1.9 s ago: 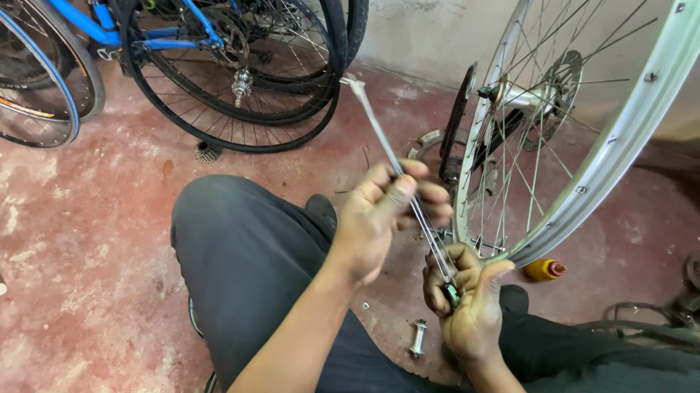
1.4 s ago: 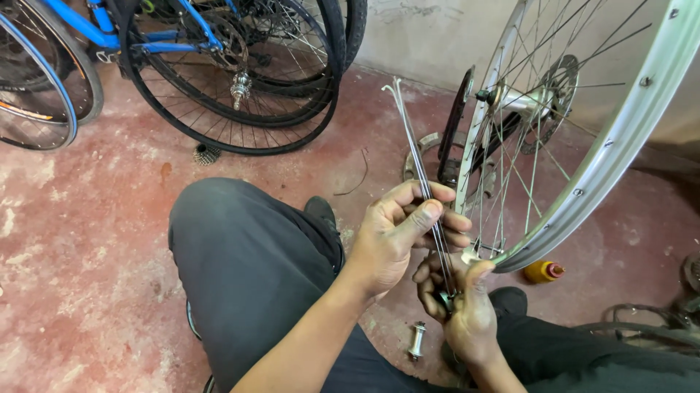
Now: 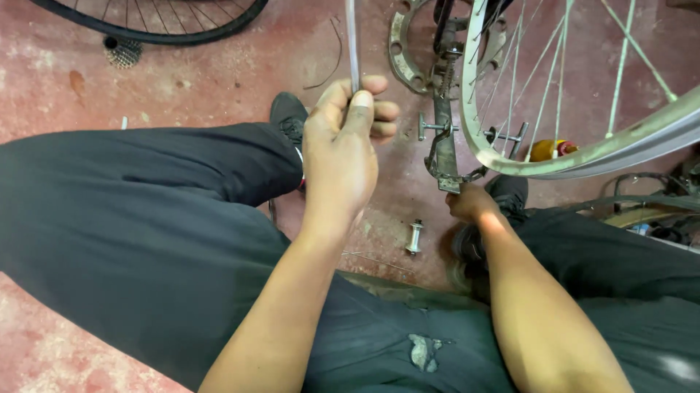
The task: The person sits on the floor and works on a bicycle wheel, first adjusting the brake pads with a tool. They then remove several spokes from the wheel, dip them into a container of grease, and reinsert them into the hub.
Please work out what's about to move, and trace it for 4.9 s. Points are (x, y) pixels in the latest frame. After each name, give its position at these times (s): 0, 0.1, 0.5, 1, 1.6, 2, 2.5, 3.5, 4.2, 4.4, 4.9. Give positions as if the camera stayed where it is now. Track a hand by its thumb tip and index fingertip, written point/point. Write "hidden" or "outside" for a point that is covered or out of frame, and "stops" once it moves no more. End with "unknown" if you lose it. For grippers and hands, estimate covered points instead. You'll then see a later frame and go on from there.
bunch of steel spokes: (355, 82) (358, 78) (365, 76) (368, 124) (371, 130) (384, 110) (400, 85) (562, 192) (653, 151) (606, 164) (592, 187)
single steel spoke: hidden hidden hidden hidden hidden hidden hidden hidden (618, 190) (532, 197) (494, 210)
left hand: (361, 100)/(382, 86) (366, 97)/(382, 82) (370, 95)/(390, 78) (374, 142)/(385, 140) (376, 149)/(385, 143) (392, 120)/(401, 113) (407, 96)/(416, 75) (516, 216)/(553, 213) (690, 193)/(677, 200) (634, 197)/(635, 196) (600, 220)/(601, 201)
right hand: (452, 202)/(457, 199) (454, 207)/(456, 200) (441, 195)/(448, 197) (419, 163)/(421, 151) (404, 167)/(412, 166) (388, 195)/(390, 192) (436, 231)/(433, 225) outside outside outside (663, 217)/(682, 187)

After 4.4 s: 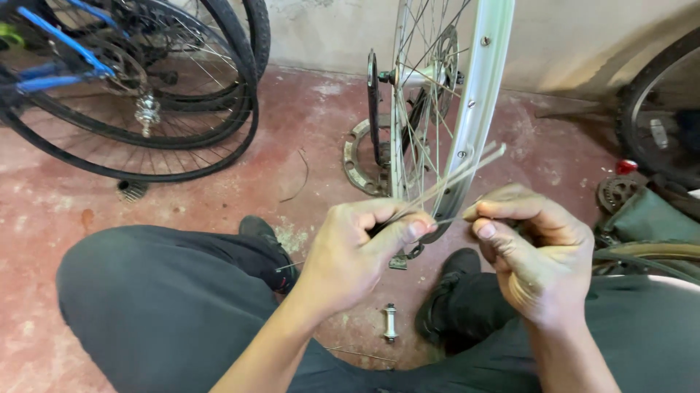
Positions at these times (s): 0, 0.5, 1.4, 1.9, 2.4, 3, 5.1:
bunch of steel spokes: (405, 213) (397, 226) (401, 230) (408, 236) (409, 239) (408, 236) (287, 190)
single steel spoke: (377, 238) (360, 250) (356, 251) (357, 252) (359, 254) (359, 252) hidden
left hand: (417, 228)/(429, 229) (401, 243)/(408, 234) (403, 249)/(408, 242) (410, 253)/(411, 244) (411, 256)/(415, 248) (411, 254)/(415, 245) (293, 196)/(326, 205)
right hand: (481, 228)/(487, 212) (461, 241)/(465, 222) (469, 248)/(469, 227) (465, 247)/(465, 261) (477, 240)/(477, 264) (476, 263)/(464, 236) unknown

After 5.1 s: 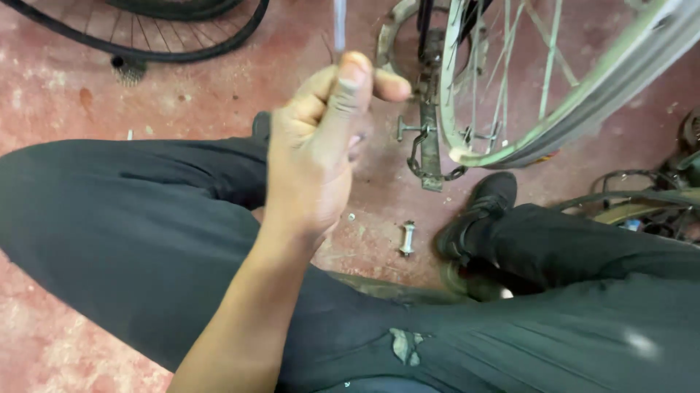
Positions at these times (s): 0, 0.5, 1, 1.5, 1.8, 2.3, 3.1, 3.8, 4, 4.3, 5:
bunch of steel spokes: (340, 60) (191, 72) (273, 49) (279, 43) (294, 39) (308, 44) (362, 64) (347, 82) (302, 94) (194, 99) (134, 112)
single steel spoke: hidden (222, 69) (296, 32) (287, 24) (308, 23) (318, 35) (370, 58) (357, 86) (314, 96) (267, 96) (144, 97)
left hand: (353, 70)/(399, 94) (195, 70)/(277, 97) (275, 52)/(325, 54) (290, 38)/(330, 41) (313, 41)/(342, 30) (330, 37)/(341, 15) (377, 67)/(400, 58) (364, 85)/(389, 76) (320, 94)/(351, 75) (210, 104)/(247, 82) (159, 108)/(185, 80)

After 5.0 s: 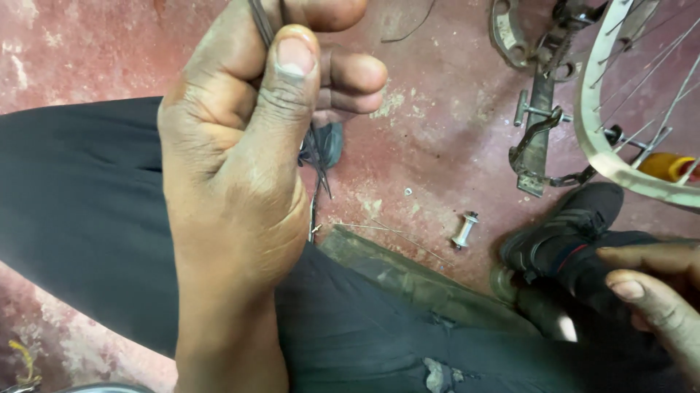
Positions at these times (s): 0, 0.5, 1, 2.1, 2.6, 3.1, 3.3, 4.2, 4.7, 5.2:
bunch of steel spokes: (270, 44) (212, 55) (167, 64) (619, 120) outside (520, 70) (456, 71) outside outside outside
single steel spoke: (288, 22) hidden hidden (573, 130) (646, 186) (580, 162) (559, 192) (665, 134) (685, 109) (686, 130)
left hand: (308, 43)/(343, 6) outside (169, 32)/outside (646, 101)/outside outside (536, 71)/(577, 57) (471, 43)/(511, 16) unknown
right hand: (617, 282)/(599, 266) (615, 274)/(604, 252) (538, 288)/(533, 266) (670, 307)/(618, 283) outside/(667, 329) (682, 330)/(638, 343) (647, 324)/(625, 350) (600, 253)/(566, 228) (628, 266)/(630, 210) (623, 294)/(636, 232)

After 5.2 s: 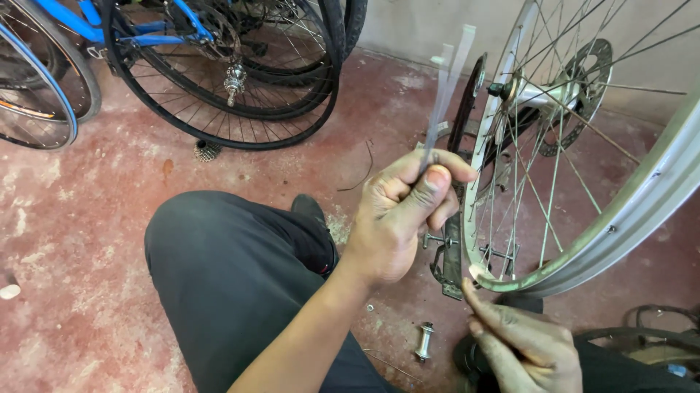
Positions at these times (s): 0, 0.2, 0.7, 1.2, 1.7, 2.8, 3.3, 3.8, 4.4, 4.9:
bunch of steel spokes: (427, 162) (399, 150) (401, 153) (389, 155) (395, 163) (416, 111) (440, 100) (435, 111) (442, 122) (449, 130)
single steel spoke: (451, 235) (448, 224) (444, 220) (442, 225) (447, 236) (529, 190) hidden hidden hidden hidden
silver bicycle wheel with disc rotor: (547, 95) (547, 95) (547, 95) (547, 95) (547, 95) (547, 95) (536, 96) (537, 101) (545, 113) (548, 116)
left hand: (442, 174)/(464, 176) (416, 152)/(443, 145) (424, 157)/(445, 154) (404, 149)/(428, 146) (407, 155)/(432, 151) (426, 109)/(440, 106) (456, 101)/(467, 91) (463, 113)/(463, 109) (455, 121)/(467, 119) (461, 126)/(476, 130)
right hand: (476, 332)/(470, 290) (482, 316)/(479, 275) (484, 308)/(467, 287) (486, 311)/(472, 290) (479, 311)/(461, 290) (526, 219)/(506, 241) (569, 206)/(542, 222) (562, 224)/(555, 211) (548, 225)/(536, 221) (525, 214)/(513, 210)

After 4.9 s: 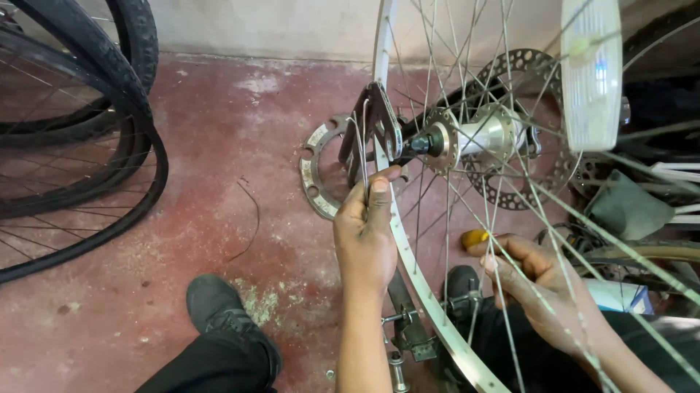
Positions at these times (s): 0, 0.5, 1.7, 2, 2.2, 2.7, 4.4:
bunch of steel spokes: (365, 188) (360, 188) (376, 196) (375, 197) (377, 199) hidden (310, 276)
silver bicycle wheel with disc rotor: (479, 138) (481, 139) (478, 139) (477, 140) (475, 140) (475, 139) (485, 154)
left hand: (382, 184)/(398, 175) (382, 184)/(392, 174) (404, 197)/(408, 189) (401, 198)/(407, 188) (404, 198)/(409, 194) (413, 202)/(424, 206) (325, 273)/(312, 275)
right hand: (487, 263)/(466, 250) (478, 270)/(461, 253) (488, 280)/(467, 266) (504, 268)/(468, 273) (509, 271)/(472, 278) (495, 273)/(466, 259) unknown

